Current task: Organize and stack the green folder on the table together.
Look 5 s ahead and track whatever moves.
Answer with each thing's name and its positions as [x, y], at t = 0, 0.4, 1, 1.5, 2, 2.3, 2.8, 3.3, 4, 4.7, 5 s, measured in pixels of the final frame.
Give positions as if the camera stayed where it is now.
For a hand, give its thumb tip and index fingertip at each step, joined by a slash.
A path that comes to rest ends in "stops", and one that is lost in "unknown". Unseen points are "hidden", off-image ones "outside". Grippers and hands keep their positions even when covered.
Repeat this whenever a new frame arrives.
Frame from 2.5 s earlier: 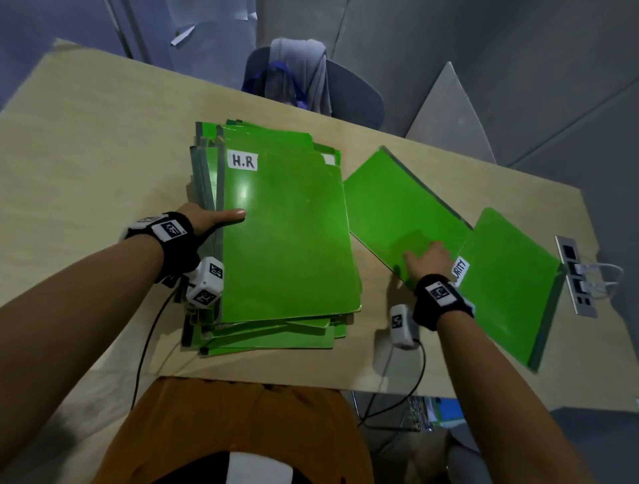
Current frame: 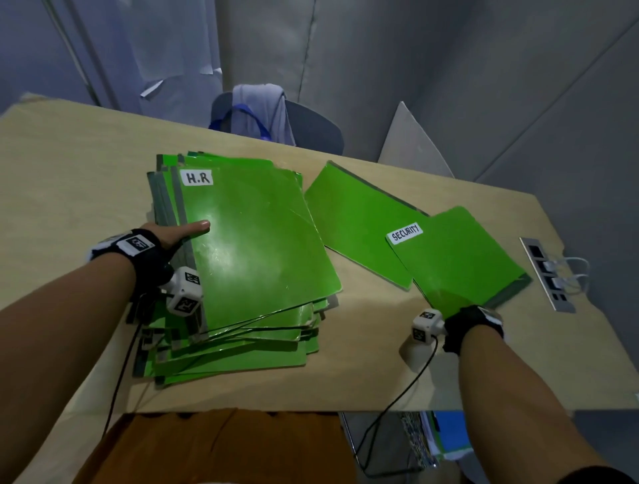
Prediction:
green folder labeled SECURITY: [457, 259] [452, 220] [432, 191] [400, 217] [398, 246] [403, 256] [430, 310] [437, 321] [442, 334] [397, 178] [401, 167]
plain green folder: [359, 220] [348, 203] [322, 167] [322, 167] [333, 172] [342, 180] [374, 224] [370, 244] [373, 247] [380, 227] [380, 227]
left hand: [213, 227]/[179, 239] [211, 225]/[179, 241] [207, 222]/[168, 242] [208, 216]/[167, 240] [204, 217]/[162, 240] [205, 218]/[168, 239] stops
right hand: [458, 303]/[469, 315] [443, 247]/[454, 262] [455, 145]/[448, 163] [356, 163]/[364, 173] [304, 196]/[315, 188] [322, 225]/[325, 206] [364, 273]/[362, 243] [374, 308]/[362, 278] [375, 306]/[359, 294] [435, 95]/[404, 68] [451, 81]/[419, 65]

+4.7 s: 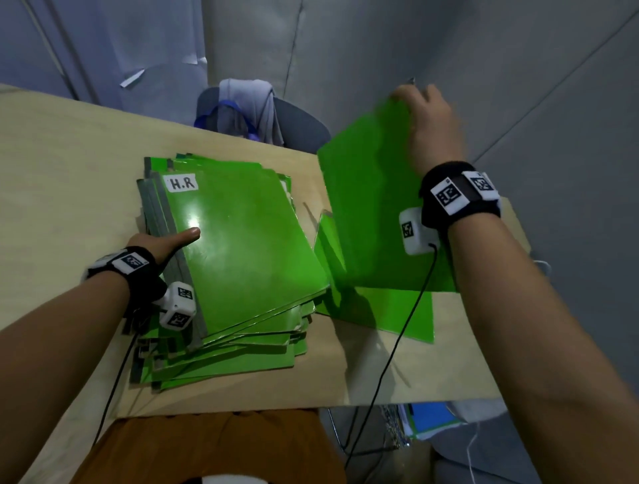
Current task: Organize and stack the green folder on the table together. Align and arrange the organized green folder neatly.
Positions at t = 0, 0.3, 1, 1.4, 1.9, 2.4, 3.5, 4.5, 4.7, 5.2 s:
stack of green folders with H.R label: [240, 254] [239, 254] [238, 254] [235, 251] [232, 252] [229, 253] [190, 278] [215, 277] [217, 272] [260, 164]
green folder labeled SECURITY: [384, 200] [389, 188] [361, 135] [363, 276] [352, 285] [352, 271] [278, 252] [232, 258] [232, 258] [264, 199]
plain green folder: [379, 304] [379, 304] [379, 304] [383, 257] [385, 239] [400, 221] [189, 209] hidden hidden hidden
left hand: [200, 229]/[161, 248] [199, 230]/[162, 249] [199, 230]/[164, 252] [200, 228]/[160, 246] [200, 227]/[156, 248] [198, 232]/[154, 249] [177, 207]/[169, 254] [195, 216]/[168, 245] [198, 225]/[167, 244] [215, 168]/[189, 158]
right hand: [422, 124]/[395, 95] [438, 111]/[409, 91] [453, 123]/[446, 125] [426, 247]/[425, 246] [385, 273]/[424, 276] [423, 243]/[437, 251] [238, 170]/[225, 162] [271, 245]/[302, 238] [265, 235]/[294, 233] [296, 195]/[323, 196]

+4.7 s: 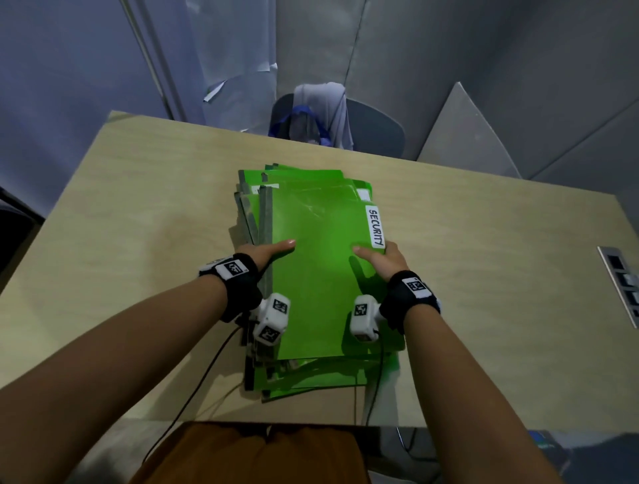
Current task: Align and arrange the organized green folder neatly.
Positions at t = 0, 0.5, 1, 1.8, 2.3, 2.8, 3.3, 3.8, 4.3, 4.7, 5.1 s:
stack of green folders with H.R label: [310, 284] [366, 184] [397, 153] [397, 156] [401, 156] [403, 155] [398, 157] [398, 159] [395, 155] [396, 156] [390, 159]
green folder labeled SECURITY: [323, 271] [368, 219] [381, 204] [376, 214] [378, 216] [383, 216] [372, 217] [372, 221] [371, 218] [372, 219] [365, 217]
left hand: [297, 241]/[262, 256] [327, 192]/[301, 182] [354, 196]/[318, 135] [331, 76]/[326, 79] [342, 47]/[336, 69] outside/[335, 42] [329, 86]/[323, 87] [308, 80]/[350, 108] [302, 65]/[338, 87] [275, 61]/[317, 85] [280, 74]/[328, 89]
right hand: [355, 249]/[380, 244] [400, 213]/[424, 212] [426, 200]/[474, 184] [508, 146]/[481, 145] [558, 51]/[507, 93] [576, 44]/[520, 97] [503, 141]/[483, 143] [509, 125]/[483, 143] [510, 140]/[491, 143] [517, 134]/[492, 131] [531, 156]/[481, 164]

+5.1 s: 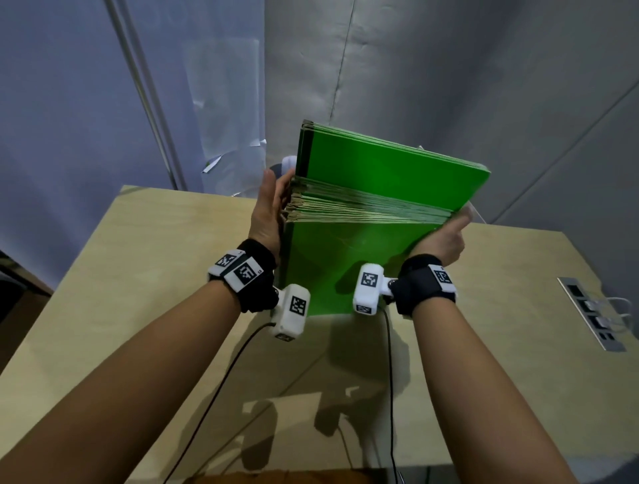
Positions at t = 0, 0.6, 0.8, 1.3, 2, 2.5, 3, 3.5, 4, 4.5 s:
stack of green folders with H.R label: [364, 218] [373, 213] [373, 213] [372, 214] [372, 208] [351, 207] [305, 261] [305, 267] [295, 268] [249, 261]
green folder labeled SECURITY: [349, 264] [359, 262] [360, 262] [359, 259] [357, 252] [343, 237] [308, 268] [308, 273] [298, 273] [253, 265]
left hand: [278, 165]/[313, 171] [332, 226]/[293, 182] [335, 224]/[294, 180] [316, 255]/[293, 201] [302, 273]/[287, 229] [293, 271]/[278, 241] [272, 286]/[248, 281] [275, 290]/[256, 288] [262, 287]/[237, 286] [213, 280]/[189, 282]
right hand: [470, 211]/[438, 217] [470, 230]/[437, 231] [471, 225]/[431, 223] [402, 257]/[433, 233] [385, 288]/[405, 266] [374, 277]/[387, 261] [347, 290]/[354, 286] [346, 290]/[355, 292] [332, 289]/[344, 289] [291, 277]/[302, 279]

